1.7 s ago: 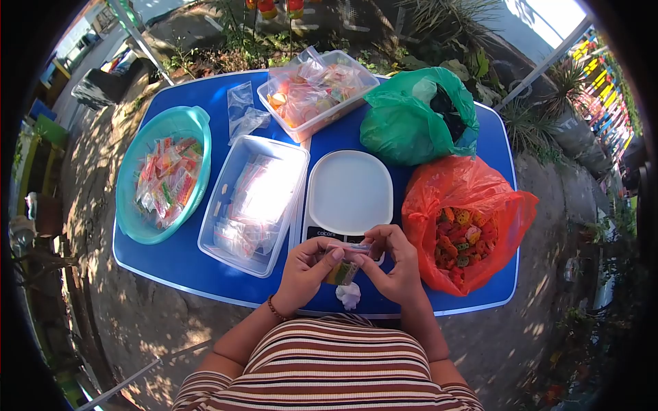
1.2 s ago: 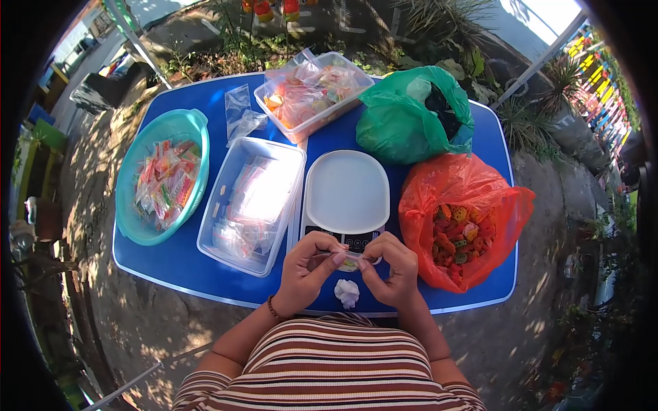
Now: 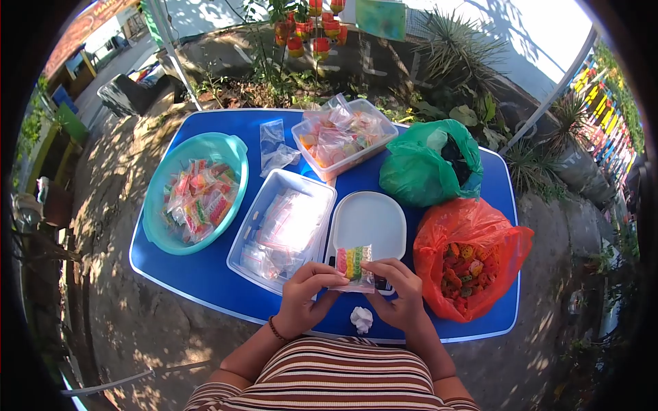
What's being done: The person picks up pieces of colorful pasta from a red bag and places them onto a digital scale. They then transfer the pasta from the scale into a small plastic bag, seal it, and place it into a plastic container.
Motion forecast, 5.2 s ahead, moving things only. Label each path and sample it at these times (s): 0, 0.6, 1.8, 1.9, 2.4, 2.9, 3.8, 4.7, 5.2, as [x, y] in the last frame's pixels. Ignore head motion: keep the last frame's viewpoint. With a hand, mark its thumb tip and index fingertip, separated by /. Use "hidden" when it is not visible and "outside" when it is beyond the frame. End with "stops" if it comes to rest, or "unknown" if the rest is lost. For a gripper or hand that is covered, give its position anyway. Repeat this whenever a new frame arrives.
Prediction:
small clear packet of colorful pasta: [354, 267] [222, 224] [206, 194] stops
left hand: [340, 289]/[346, 281] [217, 251]/[211, 241] [426, 298]/[442, 290] [425, 297]/[440, 290] [426, 298]/[435, 294] [436, 308]/[450, 285] [441, 278]/[444, 232] [436, 281]/[445, 254] [436, 281]/[443, 252]
right hand: [362, 287]/[364, 266] [242, 252]/[231, 229] [466, 286]/[466, 272] [462, 283]/[461, 268] [490, 263]/[495, 261] [483, 255]/[486, 249] [472, 245]/[473, 237] [469, 253]/[474, 248] [491, 251]/[493, 248]

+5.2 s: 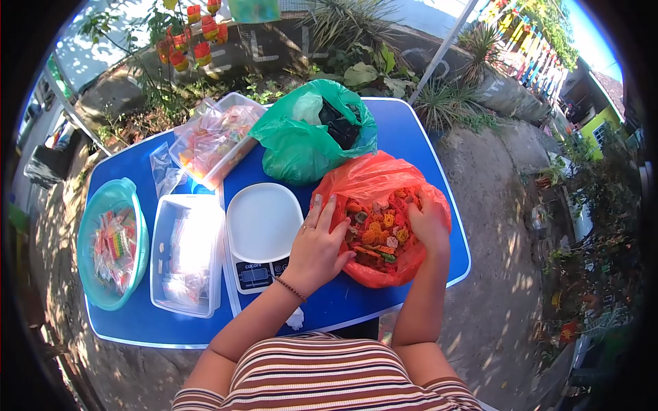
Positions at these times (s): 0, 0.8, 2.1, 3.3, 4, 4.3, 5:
left hand: [351, 254]/[347, 223] [355, 265]/[364, 245] [222, 254]/[229, 236] [371, 240]/[375, 239] [354, 286]/[364, 280] [343, 281]/[352, 271] [335, 275]/[339, 270]
right hand: [409, 202]/[413, 197] [392, 207]/[405, 202] [264, 223]/[261, 194] [432, 227]/[428, 215] [393, 234]/[398, 225] [398, 236]/[398, 228] [351, 244]/[353, 218]

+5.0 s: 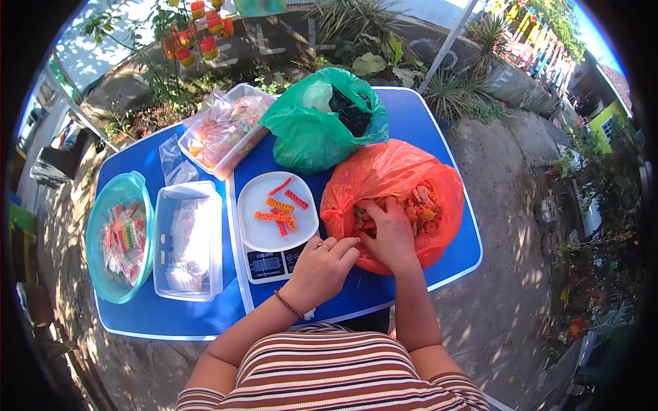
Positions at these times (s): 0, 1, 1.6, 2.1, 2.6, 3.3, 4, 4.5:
white pasta piece: hidden hidden [391, 210] [269, 232] stops
orange pasta piece: [280, 206] [280, 206] [280, 206] [280, 206] [280, 206] [280, 206] [276, 204] [350, 193]
left hand: [348, 263]/[351, 258] [358, 267]/[358, 257] [332, 263]/[332, 246] [237, 259]/[229, 244] [228, 262]/[220, 250] stops
right hand: [363, 232]/[366, 205] [419, 220]/[415, 208] [387, 208]/[396, 206] [268, 212]/[258, 197] [284, 224]/[282, 215] [349, 197]/[349, 191] [292, 204]/[283, 196] [357, 200]/[356, 190]

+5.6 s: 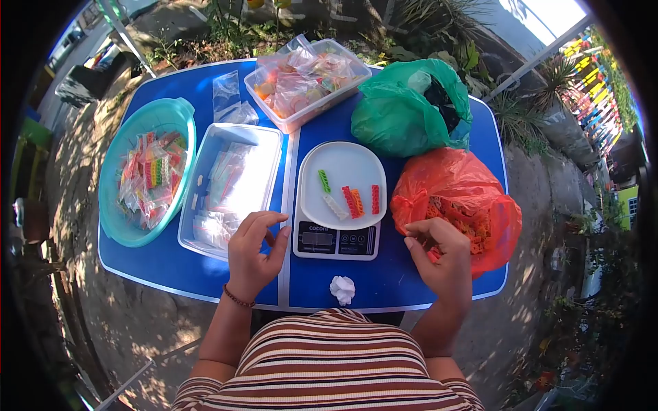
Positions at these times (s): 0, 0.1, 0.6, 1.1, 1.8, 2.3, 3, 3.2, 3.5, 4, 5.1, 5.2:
red pasta piece: [375, 199] [375, 199] [375, 199] [377, 197] [458, 216] hidden hidden hidden hidden hidden hidden hidden
left hand: [285, 229]/[283, 218] [285, 230]/[282, 218] [284, 230]/[282, 219] [286, 230]/[283, 219] [286, 230]/[284, 220] [284, 237]/[279, 226] [271, 237]/[269, 228] [238, 214]/[240, 202] [259, 217]/[260, 205] [255, 215]/[241, 208] [230, 209]/[221, 199] [239, 212]/[221, 201]
right hand: [412, 239]/[413, 227] [386, 249]/[384, 239] [404, 224]/[406, 208] [377, 214]/[378, 205] [456, 221]/[465, 221] [401, 237]/[405, 233] [384, 243]/[387, 239] [384, 243]/[385, 239] [379, 247]/[378, 243] [364, 242]/[363, 227] [358, 193]/[365, 183] [364, 197]/[370, 188]

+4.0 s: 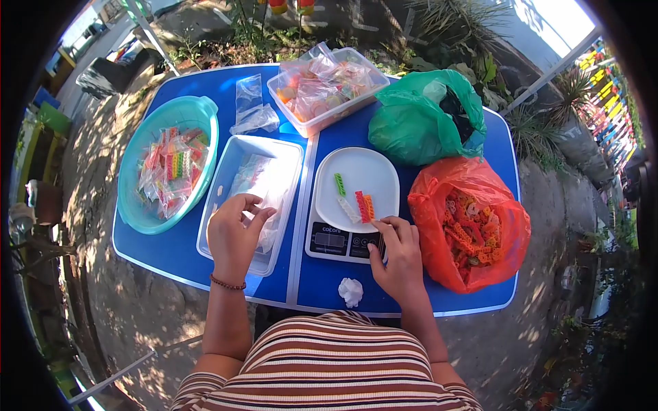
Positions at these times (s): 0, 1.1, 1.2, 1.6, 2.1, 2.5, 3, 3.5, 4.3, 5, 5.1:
small clear zip bag: hidden hidden hidden [231, 205] [349, 263] [342, 262] [326, 267] [348, 267] [347, 276] [340, 277] [335, 280]
white pasta piece: [349, 211] [349, 211] [349, 211] [349, 211] [349, 211] [349, 211] [362, 192] [353, 263] hidden hidden hidden
left hand: [271, 212]/[257, 204] [247, 204]/[239, 194] [255, 207]/[239, 196] [248, 205]/[223, 201] [335, 275]/[327, 262] [338, 257]/[349, 249] [330, 256]/[332, 253] [349, 277]/[348, 267] [339, 257]/[353, 251] [335, 256]/[343, 254] [336, 261]/[340, 254]
right hand: [375, 246]/[375, 230] [371, 197]/[379, 187] [376, 201]/[383, 192] [387, 220]/[392, 212] [365, 261]/[362, 250] [363, 252]/[364, 246] [367, 208]/[365, 200] [369, 262]/[364, 255] [350, 276]/[352, 266] [371, 209]/[378, 196] [374, 212]/[379, 197]

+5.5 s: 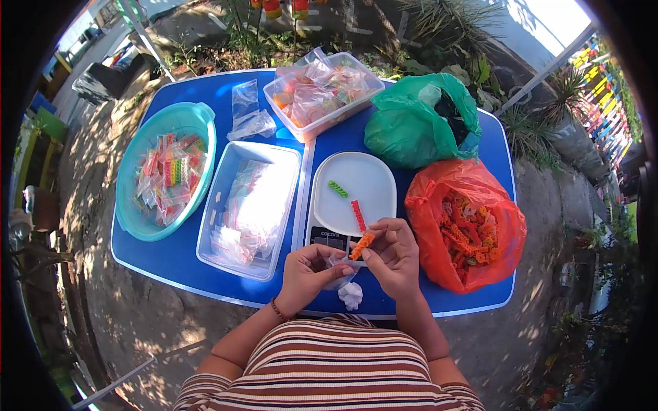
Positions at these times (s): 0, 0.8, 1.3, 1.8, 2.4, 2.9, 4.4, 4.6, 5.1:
green pasta piece: [338, 189] [338, 189] [338, 189] [338, 189] [347, 212] [368, 253] hidden hidden hidden
orange pasta piece: [362, 245] [331, 279] hidden hidden hidden hidden hidden hidden hidden
red pasta piece: [359, 216] [359, 218] [364, 249] hidden hidden hidden hidden hidden hidden
left hand: [347, 270]/[344, 254] [334, 251]/[342, 246] [349, 269]/[347, 254] [347, 266]/[350, 261] [332, 252]/[339, 247] [351, 263]/[352, 253] [338, 262]/[343, 254] [329, 257]/[333, 252] [346, 262]/[348, 258]
right hand: [362, 251]/[372, 223] [366, 227]/[371, 221] [380, 240]/[382, 237] [353, 258]/[351, 257] [356, 221]/[354, 212] [376, 253]/[381, 246] [358, 268]/[364, 265] [356, 266]/[359, 262] [359, 264]/[363, 260]

